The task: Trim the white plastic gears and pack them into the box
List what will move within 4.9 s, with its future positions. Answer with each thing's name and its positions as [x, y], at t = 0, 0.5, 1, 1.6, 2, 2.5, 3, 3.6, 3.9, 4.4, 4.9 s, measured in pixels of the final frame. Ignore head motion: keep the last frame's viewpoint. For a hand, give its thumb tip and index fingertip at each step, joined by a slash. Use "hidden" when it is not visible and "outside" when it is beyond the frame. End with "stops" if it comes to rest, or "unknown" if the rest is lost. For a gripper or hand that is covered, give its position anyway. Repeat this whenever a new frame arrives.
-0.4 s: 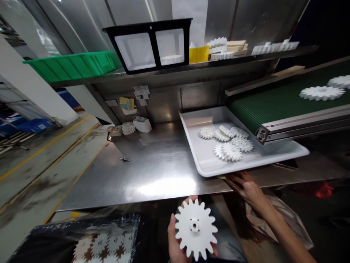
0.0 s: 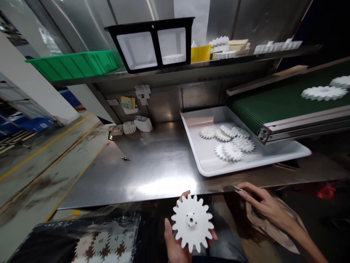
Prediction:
large white plastic gear: [192, 223] [193, 223] [194, 223] [197, 227] [198, 226] [197, 223] [198, 227] [201, 231] [202, 234] [200, 234] [190, 227]
thin flat metal blade: [234, 189] [227, 223] [232, 231] [239, 242] [239, 240] [241, 239] [241, 231] [242, 233] [251, 229] [243, 224] [238, 180]
left hand: [170, 211]/[191, 194] [173, 209]/[185, 191] [175, 207]/[187, 191] [176, 209]/[187, 192] [179, 209]/[187, 193] [179, 210]/[186, 194] [178, 211]/[188, 194] [181, 213]/[192, 196] [182, 214]/[194, 197] [180, 213]/[193, 195] [173, 212]/[189, 194]
right hand: [239, 192]/[236, 193] [229, 228]/[219, 223] [226, 232]/[217, 226] [223, 244]/[219, 236] [222, 238]/[221, 236] [223, 234]/[222, 235] [226, 230]/[222, 221] [223, 234]/[223, 230] [228, 228]/[230, 228] [224, 224]/[224, 225] [225, 180]/[219, 176]

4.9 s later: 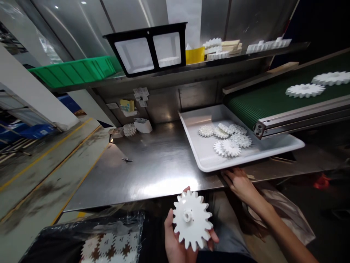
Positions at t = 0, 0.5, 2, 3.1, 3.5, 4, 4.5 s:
large white plastic gear: [191, 220] [186, 221] [185, 216] [203, 218] [200, 227] [209, 219] [208, 230]
thin flat metal blade: [236, 175] [230, 175] [227, 175] [231, 174] stops
left hand: [175, 207]/[190, 189] [173, 207]/[190, 192] [172, 204]/[191, 190] [173, 218]/[180, 197] [185, 217]/[187, 199] [191, 219]/[185, 197] [199, 218]/[190, 201]
right hand: [224, 175]/[219, 172] [222, 175]/[218, 170] [224, 180]/[216, 175] [209, 259]/[199, 187] outside/[200, 192] [214, 202]/[206, 190] [214, 214]/[209, 191]

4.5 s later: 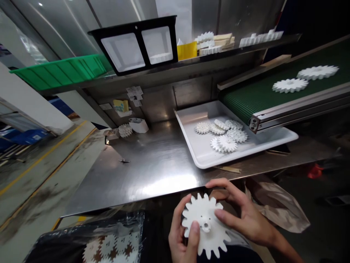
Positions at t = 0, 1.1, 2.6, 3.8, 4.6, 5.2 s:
large white plastic gear: [206, 226] [202, 225] [200, 214] [200, 240] [199, 224] [202, 225]
left hand: [196, 215]/[188, 198] [195, 213]/[188, 197] [177, 223]/[177, 191] [171, 229]/[183, 202] [189, 212]/[181, 212] [189, 214]/[182, 219]
right hand: [211, 210]/[206, 187] [209, 215]/[202, 192] [215, 241]/[207, 191] [218, 245]/[196, 208] [207, 203]/[202, 192] [212, 209]/[209, 198]

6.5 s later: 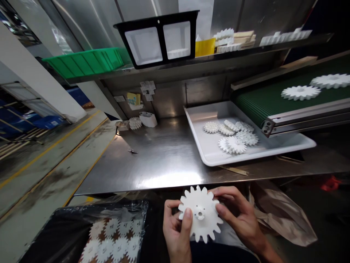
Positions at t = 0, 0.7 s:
large white plastic gear: [200, 213] [178, 207]
left hand: [189, 204]/[180, 209] [177, 219]/[161, 201]
right hand: [215, 205]/[214, 195] [189, 205]/[190, 194]

